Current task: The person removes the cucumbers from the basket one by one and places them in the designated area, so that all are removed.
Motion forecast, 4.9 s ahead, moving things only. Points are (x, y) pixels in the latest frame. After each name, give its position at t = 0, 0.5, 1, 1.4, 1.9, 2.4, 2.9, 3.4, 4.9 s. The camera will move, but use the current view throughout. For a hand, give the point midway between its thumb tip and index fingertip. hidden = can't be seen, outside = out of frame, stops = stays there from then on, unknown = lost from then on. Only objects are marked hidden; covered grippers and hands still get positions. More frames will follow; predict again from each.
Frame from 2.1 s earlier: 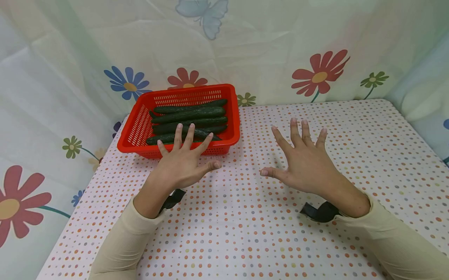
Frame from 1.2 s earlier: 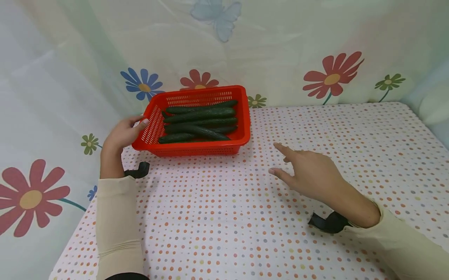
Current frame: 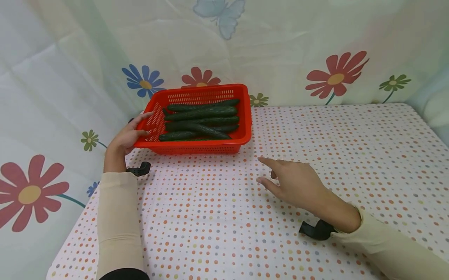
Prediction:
right hand: (269, 170) (243, 158) (210, 128) (213, 125) (217, 133) (218, 133) (219, 133) (216, 130) (205, 123)

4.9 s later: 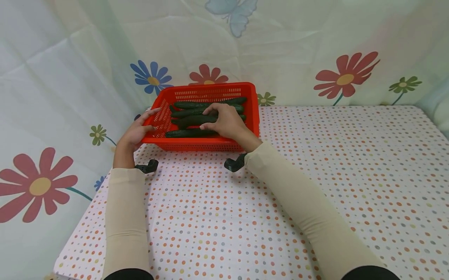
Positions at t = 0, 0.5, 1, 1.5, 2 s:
curved dark green cucumber: (203, 119) (201, 112) (201, 111) (209, 106) (233, 83)
right hand: (212, 120) (213, 114) (217, 112) (225, 108) (258, 87)

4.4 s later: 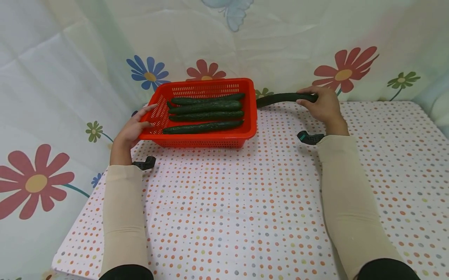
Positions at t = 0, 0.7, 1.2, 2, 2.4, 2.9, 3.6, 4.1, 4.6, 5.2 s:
curved dark green cucumber: (289, 96) (289, 105) (289, 107) stops
right hand: (309, 96) (310, 104) (310, 106) (311, 107) (312, 103) (308, 92) (278, 91) (241, 115) (234, 125) (228, 127)

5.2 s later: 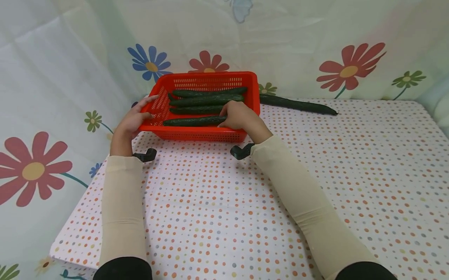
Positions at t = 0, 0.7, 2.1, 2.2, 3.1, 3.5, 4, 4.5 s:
right hand: (229, 121) (231, 126) (231, 131) (231, 131) (226, 128) (225, 126) (224, 126) (222, 122)

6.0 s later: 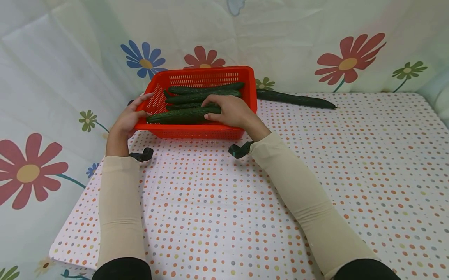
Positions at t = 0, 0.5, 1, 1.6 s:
long dark green cucumber: (192, 114) (193, 110) (196, 107) (222, 95)
right hand: (214, 112) (214, 110) (218, 109) (247, 95)

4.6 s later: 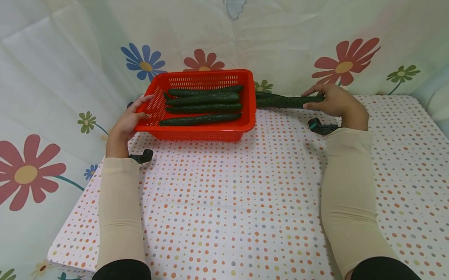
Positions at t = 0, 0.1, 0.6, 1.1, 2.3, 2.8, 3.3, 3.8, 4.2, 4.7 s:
right hand: (313, 100) (313, 101) (313, 104) (314, 105) (312, 107) (311, 107) (310, 108) (306, 100) (291, 95) (281, 90)

